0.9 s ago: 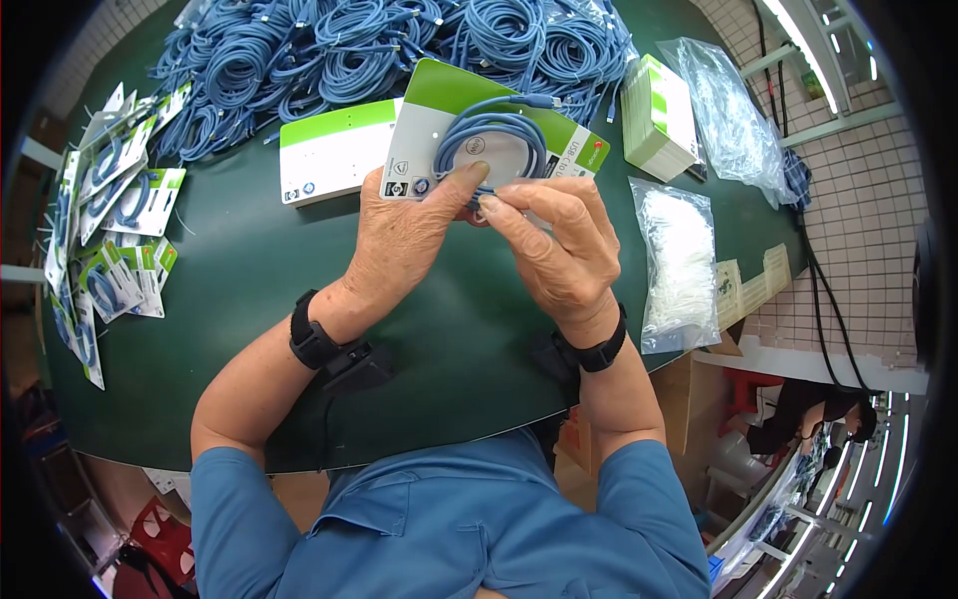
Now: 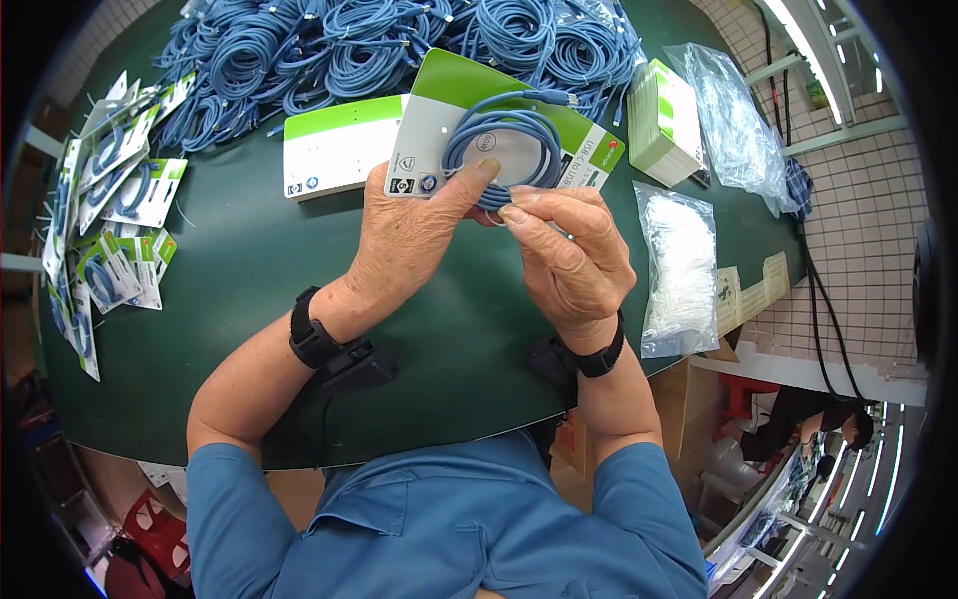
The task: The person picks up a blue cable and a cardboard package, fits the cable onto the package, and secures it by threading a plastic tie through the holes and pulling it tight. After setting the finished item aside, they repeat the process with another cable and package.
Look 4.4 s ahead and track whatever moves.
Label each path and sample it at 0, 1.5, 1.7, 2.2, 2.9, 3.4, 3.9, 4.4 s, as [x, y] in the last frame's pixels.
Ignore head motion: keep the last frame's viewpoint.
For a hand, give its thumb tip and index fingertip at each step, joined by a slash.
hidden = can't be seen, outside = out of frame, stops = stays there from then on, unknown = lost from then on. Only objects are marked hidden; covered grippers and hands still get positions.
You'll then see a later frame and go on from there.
green and white cardboard package: [501, 138] [504, 155] [500, 148] [533, 171] [544, 199] [524, 204] [526, 223] [514, 206]
coiled blue cable: [501, 150] [501, 164] [497, 155] [521, 178] [533, 205] [515, 193] [519, 234] [496, 212]
white plastic tie: [524, 211] [491, 218] [487, 212] [510, 223] [520, 246] [505, 240] hidden hidden
left hand: [493, 173]/[492, 153] [493, 189]/[495, 171] [484, 178]/[488, 163] [506, 180]/[506, 149] [520, 212]/[516, 169] [509, 212]/[499, 177] [507, 239]/[506, 196] [496, 232]/[498, 191]
right hand: [507, 220]/[510, 211] [512, 215]/[505, 205] [507, 202]/[506, 195] [579, 178]/[559, 155] [584, 220]/[543, 194] [559, 264]/[538, 209] [538, 177]/[530, 177] [609, 158]/[584, 150]

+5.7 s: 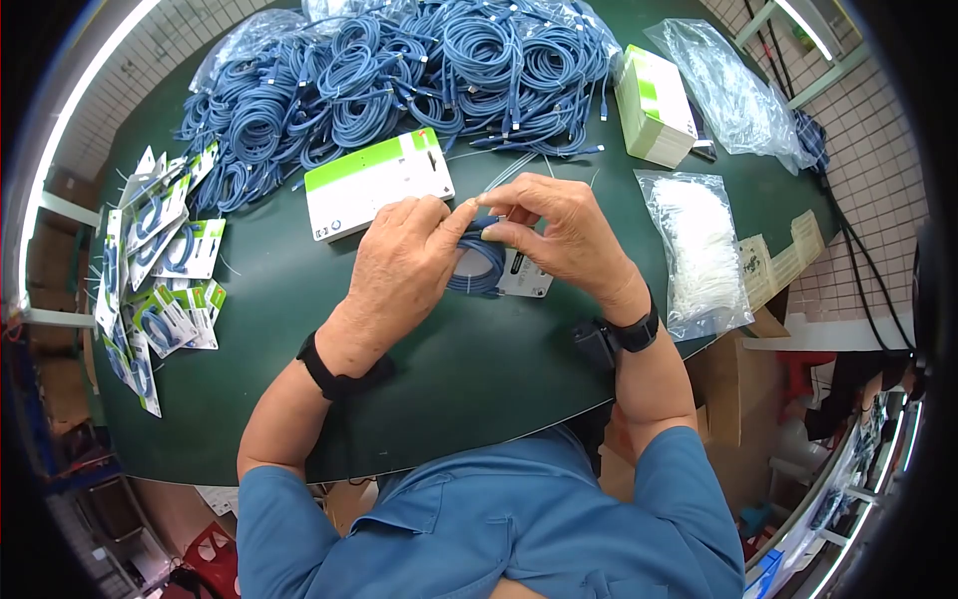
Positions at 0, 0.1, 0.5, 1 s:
green and white cardboard package: [509, 262] [511, 259] [482, 220] [493, 213]
coiled blue cable: [476, 262] [478, 257] [473, 234] [482, 227]
left hand: [451, 252]/[473, 206] [451, 252]/[469, 209] [447, 241]/[451, 214] [453, 233]/[456, 218]
right hand: [492, 231]/[490, 205] [490, 233]/[491, 207] [498, 224]/[507, 206] [504, 217]/[514, 204]

